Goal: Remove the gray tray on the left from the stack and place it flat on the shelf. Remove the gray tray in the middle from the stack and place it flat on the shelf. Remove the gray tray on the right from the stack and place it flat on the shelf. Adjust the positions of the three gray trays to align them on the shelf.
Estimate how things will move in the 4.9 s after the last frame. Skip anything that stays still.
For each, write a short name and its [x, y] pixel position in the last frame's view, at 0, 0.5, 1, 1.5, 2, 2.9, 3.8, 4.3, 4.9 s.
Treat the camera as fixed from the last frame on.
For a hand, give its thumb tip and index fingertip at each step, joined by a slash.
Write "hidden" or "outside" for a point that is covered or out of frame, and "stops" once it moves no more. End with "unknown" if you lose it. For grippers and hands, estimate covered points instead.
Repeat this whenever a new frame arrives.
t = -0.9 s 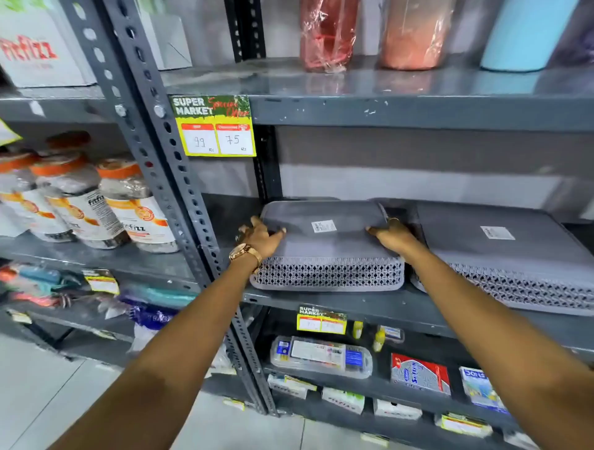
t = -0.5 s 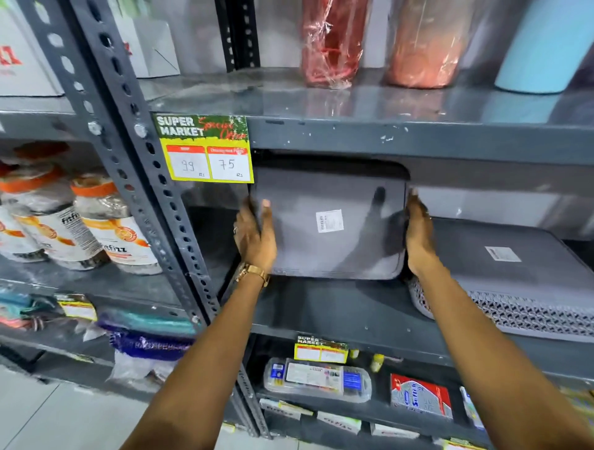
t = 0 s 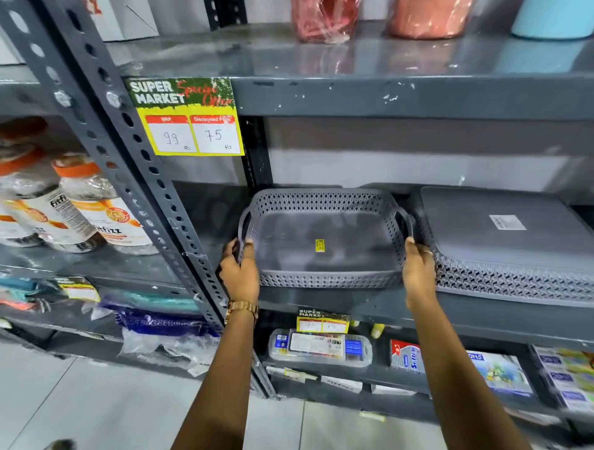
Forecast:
gray perforated plastic tray: [325, 239] [314, 243] [289, 239] stops
gray perforated plastic tray: [506, 243] [506, 243] [509, 243] [546, 201] [520, 255] [502, 259] [502, 259] [502, 259] [516, 262]
left hand: [250, 241]/[244, 242] [314, 248]/[296, 219] [491, 226]/[452, 211] [508, 165]/[448, 164] [463, 258]/[445, 254] outside outside outside [456, 274]/[411, 254]
right hand: [412, 237]/[407, 243] [411, 253]/[405, 255] [587, 233]/outside outside outside outside outside outside outside

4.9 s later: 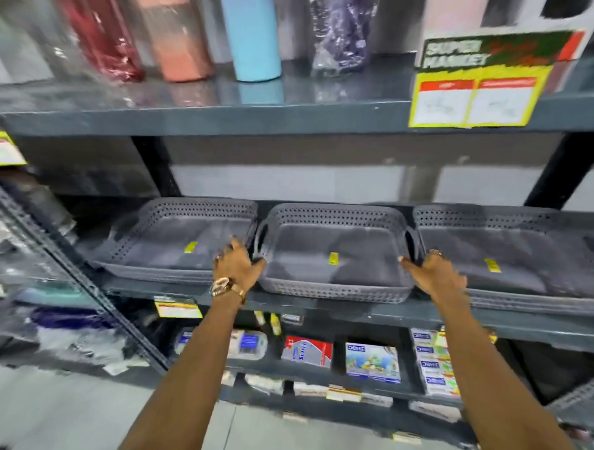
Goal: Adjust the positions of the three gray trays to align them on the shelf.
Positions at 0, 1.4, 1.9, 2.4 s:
gray perforated plastic tray: [506, 258] [494, 270] [501, 269] [502, 271]
left hand: [264, 260]/[235, 246] [250, 267]/[247, 264] [251, 266]/[246, 263] [252, 264]/[246, 256]
right hand: [398, 258]/[426, 265] [409, 270]/[421, 278] stops

